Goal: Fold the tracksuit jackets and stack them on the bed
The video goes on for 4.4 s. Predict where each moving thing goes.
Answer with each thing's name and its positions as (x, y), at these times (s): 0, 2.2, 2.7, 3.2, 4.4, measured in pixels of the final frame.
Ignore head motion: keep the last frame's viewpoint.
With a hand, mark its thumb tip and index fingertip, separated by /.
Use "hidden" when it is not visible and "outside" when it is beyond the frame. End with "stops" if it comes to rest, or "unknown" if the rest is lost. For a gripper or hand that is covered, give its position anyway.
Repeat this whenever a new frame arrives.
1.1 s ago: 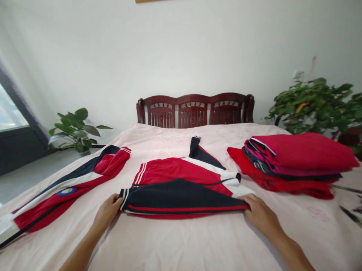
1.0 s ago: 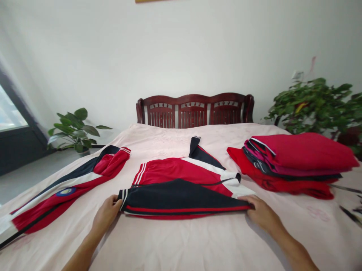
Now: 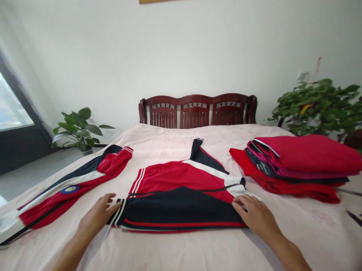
left hand: (124, 201)/(120, 197) (149, 185)/(153, 183) (175, 193)/(179, 185) (166, 169)/(171, 172) (146, 170)/(148, 171)

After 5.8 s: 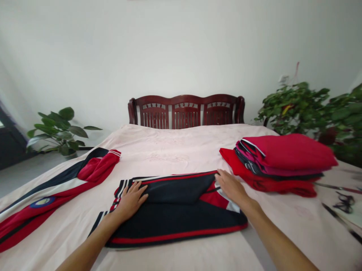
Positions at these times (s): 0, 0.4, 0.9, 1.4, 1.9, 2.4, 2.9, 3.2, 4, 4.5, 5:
left hand: (146, 194)/(147, 185) (143, 200)/(143, 188) (118, 191)/(123, 184) (102, 206)/(107, 209) (112, 204)/(113, 206) (110, 206)/(112, 207) (109, 206)/(112, 208) (108, 205)/(111, 206) (108, 206)/(110, 207) (125, 191)/(121, 183) (123, 179)/(121, 175)
right hand: (216, 177)/(214, 172) (197, 210)/(198, 194) (204, 207)/(205, 194) (207, 204)/(205, 201) (213, 203)/(212, 205) (219, 203)/(219, 204) (227, 202)/(225, 201) (231, 201)/(226, 198) (230, 202)/(225, 199) (208, 195)/(197, 187) (203, 181)/(195, 178)

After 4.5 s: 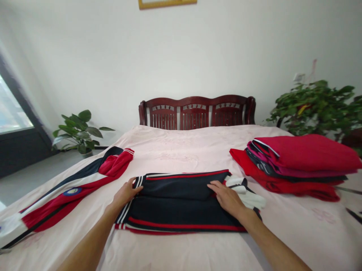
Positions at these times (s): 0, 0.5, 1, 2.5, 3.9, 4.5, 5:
red, navy and white tracksuit jacket: (184, 202) (183, 200) (182, 200) (182, 202) (205, 201) (209, 200) (209, 201)
left hand: (141, 186)/(136, 178) (138, 175)/(136, 172) (136, 181)/(135, 180) (137, 187)/(133, 194) (181, 176)/(179, 173) (173, 203)/(178, 193) (194, 233)/(198, 211)
right hand: (219, 193)/(208, 185) (214, 180)/(206, 177) (216, 184)/(208, 181) (211, 174)/(211, 170) unknown

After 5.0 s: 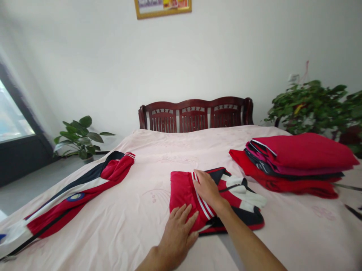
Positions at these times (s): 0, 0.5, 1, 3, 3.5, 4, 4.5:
red, navy and white tracksuit jacket: (210, 202) (211, 203) (210, 201) (192, 207) (205, 201) (201, 200) (204, 202)
left hand: (196, 234)/(200, 212) (172, 205)/(177, 204) (181, 174)/(179, 178) (182, 183)/(176, 172) (201, 200)/(199, 186) (209, 214)/(206, 197) (171, 208)/(171, 197)
right hand: (195, 181)/(194, 170) (186, 198)/(185, 184) (179, 234)/(172, 216) (189, 171)/(177, 180) (214, 189)/(209, 182) (208, 189)/(213, 179) (208, 182)/(210, 182)

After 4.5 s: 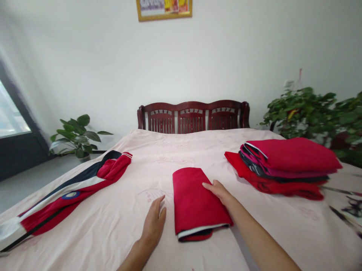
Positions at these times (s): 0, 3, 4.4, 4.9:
red, navy and white tracksuit jacket: (198, 202) (292, 147) (285, 149) (285, 149)
red, navy and white tracksuit jacket with badge: (70, 196) (70, 196) (70, 195) (103, 176)
left hand: (165, 207)/(165, 197) (165, 211)/(171, 206) (62, 207)/(47, 213) (108, 179)/(107, 178)
right hand: (202, 183)/(204, 183) (268, 140)/(272, 138) (199, 201)/(198, 192) (199, 199)/(199, 191)

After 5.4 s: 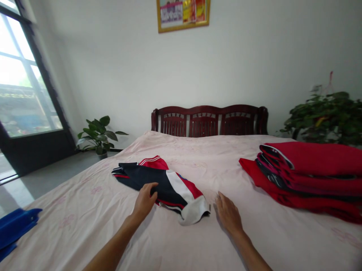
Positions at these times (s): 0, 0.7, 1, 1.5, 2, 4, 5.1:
red, navy and white tracksuit jacket with badge: (161, 186) (162, 186) (162, 186) (162, 186) (162, 185) (195, 197) (197, 191)
left hand: (156, 192)/(159, 184) (151, 203)/(152, 190) (151, 202)/(152, 190) (151, 201)/(152, 190) (151, 201)/(152, 190) (156, 188)/(154, 184) (165, 162)/(165, 159)
right hand: (218, 200)/(218, 193) (217, 201)/(215, 197) (217, 202)/(215, 197) (217, 203)/(214, 196) (199, 217)/(193, 193) (235, 182)/(228, 176) (223, 150)/(223, 146)

